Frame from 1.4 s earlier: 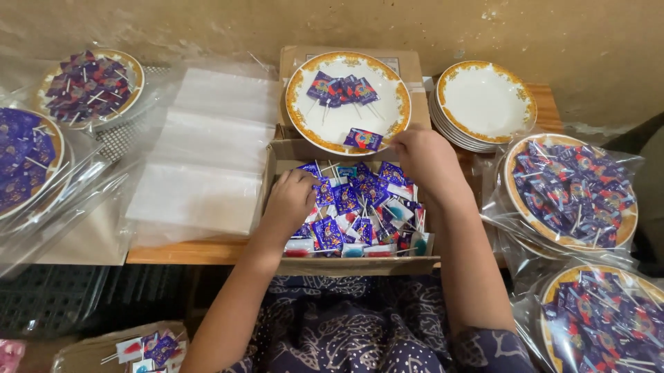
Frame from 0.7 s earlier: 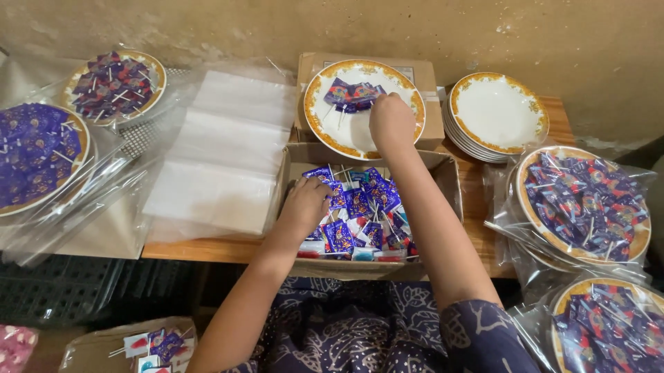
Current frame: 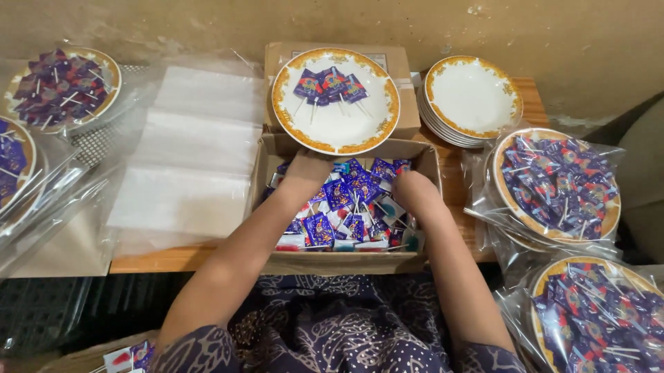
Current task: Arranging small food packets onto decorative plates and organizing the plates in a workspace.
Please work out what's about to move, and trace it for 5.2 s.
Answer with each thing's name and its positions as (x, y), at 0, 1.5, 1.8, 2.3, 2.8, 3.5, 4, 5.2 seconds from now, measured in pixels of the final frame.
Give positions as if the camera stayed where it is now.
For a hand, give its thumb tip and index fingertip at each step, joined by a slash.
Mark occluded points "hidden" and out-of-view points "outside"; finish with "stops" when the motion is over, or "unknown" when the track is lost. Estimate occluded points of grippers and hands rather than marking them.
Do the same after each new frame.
purple lollipop packet: hidden hidden hidden hidden hidden (334, 125) (355, 86) (352, 83)
left hand: (330, 176)/(333, 173) (327, 184)/(324, 181) (331, 193)/(329, 191) (285, 183)/(287, 185) (287, 204)/(288, 210) (280, 201)/(286, 205) (287, 205)/(290, 204) (301, 202)/(299, 201)
right hand: (399, 195)/(402, 196) (392, 191)/(383, 171) (390, 192)/(391, 185) (385, 193)/(392, 190) (392, 194)/(390, 194) (362, 132)/(362, 133) (371, 103)/(374, 100) (322, 208)/(329, 201)

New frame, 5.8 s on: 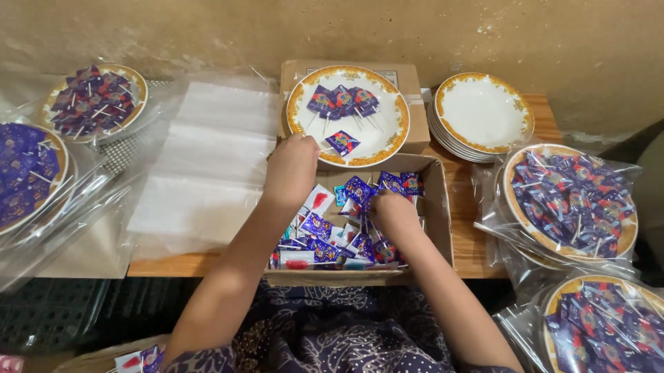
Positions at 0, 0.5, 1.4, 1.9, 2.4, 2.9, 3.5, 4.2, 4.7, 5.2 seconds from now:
purple lollipop packet: (342, 143) (321, 100) (325, 96) stops
purple lollipop packet: hidden hidden hidden (342, 193) (383, 144) (370, 152) (372, 107) (356, 95) stops
left hand: (315, 150)/(313, 156) (305, 116)/(305, 122) (334, 221)/(335, 225) (320, 204)/(317, 188) (318, 217)/(320, 220) (342, 244)/(329, 240) (325, 224)/(326, 221) (316, 210)/(316, 209) (321, 208)/(319, 208) (322, 208)/(320, 206)
right hand: (372, 212)/(375, 211) (372, 215)/(374, 213) (379, 202)/(379, 201) (365, 195)/(364, 192) (397, 168)/(399, 164) (400, 161)/(400, 159) (393, 126)/(394, 124) (405, 205)/(404, 207) (397, 225)/(401, 223) (392, 200)/(399, 203)

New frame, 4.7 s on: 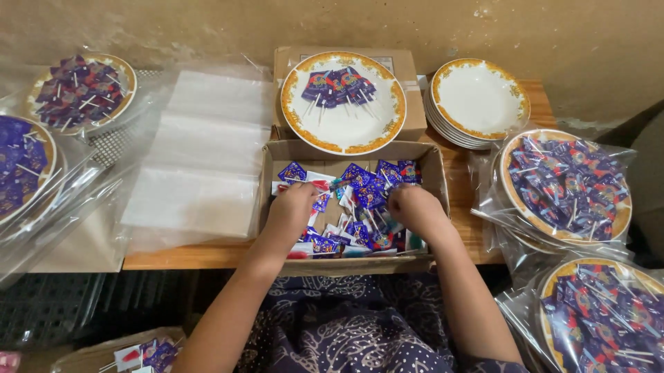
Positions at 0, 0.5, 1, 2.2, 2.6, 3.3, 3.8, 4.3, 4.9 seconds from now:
purple lollipop packet: hidden hidden (372, 197) (312, 72) stops
purple lollipop packet: hidden hidden hidden hidden hidden (371, 194) (359, 164) (338, 116) (333, 132)
left hand: (317, 196)/(315, 196) (318, 196)/(316, 194) (342, 203)/(344, 200) (296, 91)/(296, 86) (351, 160)/(347, 154) (316, 194)/(312, 198) (307, 209)/(302, 208) stops
right hand: (393, 211)/(397, 209) (388, 186)/(395, 189) (394, 213)/(396, 210) (390, 221)/(397, 217) (390, 223)/(397, 221) (393, 203)/(394, 204) (387, 173)/(384, 170) (366, 127)/(367, 131) (367, 132)/(364, 133)

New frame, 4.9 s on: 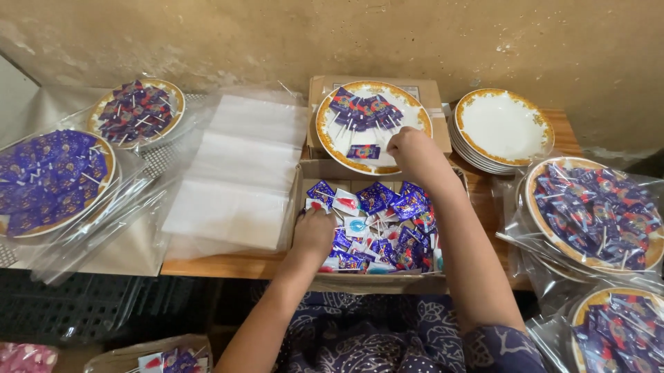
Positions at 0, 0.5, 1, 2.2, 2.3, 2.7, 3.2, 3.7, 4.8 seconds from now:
purple lollipop packet: (364, 152) (373, 110) (369, 102) (369, 102) (369, 102) (369, 102) (369, 102) hidden hidden
purple lollipop packet: hidden hidden hidden (413, 221) (417, 215) (414, 211) (391, 155) (386, 118) (391, 112)
left hand: (331, 228)/(330, 229) (332, 227)/(331, 229) (333, 223)/(332, 223) (337, 213)/(337, 213) (337, 213)/(337, 213) (338, 215)/(337, 216) (335, 224)/(335, 224) (335, 225)/(334, 226) (339, 213)/(337, 213)
right hand: (395, 153)/(392, 154) (394, 123)/(394, 125) (419, 141)/(418, 137) (421, 211)/(427, 213) (418, 236)/(430, 235) (438, 222)/(435, 222) (418, 164)/(414, 163) (401, 134)/(400, 134) (401, 237)/(394, 237)

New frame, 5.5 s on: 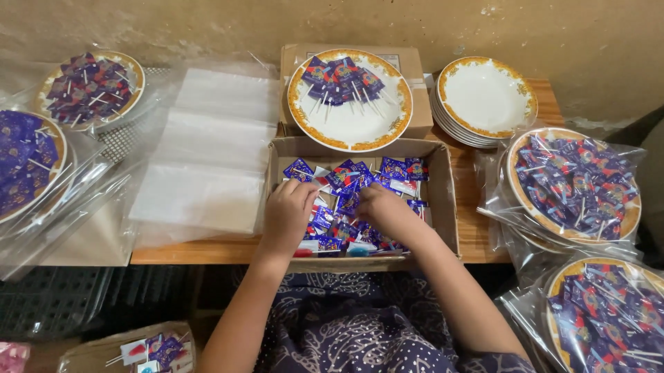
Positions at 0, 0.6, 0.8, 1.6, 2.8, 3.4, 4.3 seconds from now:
purple lollipop packet: (341, 179) (362, 141) (348, 117) (330, 66) hidden hidden hidden
purple lollipop packet: hidden hidden hidden hidden (363, 200) (360, 201) (388, 159)
left hand: (319, 192)/(317, 191) (332, 153)/(329, 150) (324, 128)/(323, 129) (325, 92)/(319, 81) (286, 196)/(285, 189) (312, 210)/(309, 207) (308, 213)/(305, 217)
right hand: (362, 220)/(361, 219) (380, 209)/(381, 211) (383, 209)/(383, 209) (382, 212)/(383, 209) (386, 209)/(386, 206) (384, 208)/(385, 205) (417, 173)/(417, 169)

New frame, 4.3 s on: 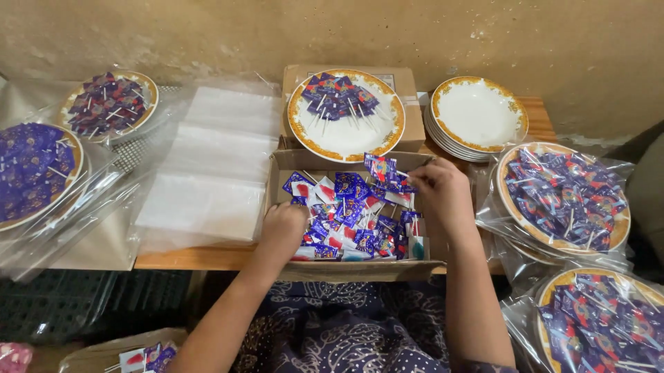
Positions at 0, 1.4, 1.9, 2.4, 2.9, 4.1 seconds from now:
purple lollipop packet: (381, 169) (367, 93) stops
purple lollipop packet: hidden hidden (328, 204) (332, 196) (346, 184) (346, 85)
left hand: (307, 222)/(303, 225) (304, 217)/(304, 219) (308, 215)/(305, 214) (308, 208)/(307, 208) (321, 196)/(319, 196) (347, 108)/(343, 98)
right hand: (409, 182)/(409, 178) (391, 123)/(392, 119) (395, 224)/(389, 221) (389, 201)/(385, 194) (403, 209)/(404, 209) (397, 214)/(399, 215)

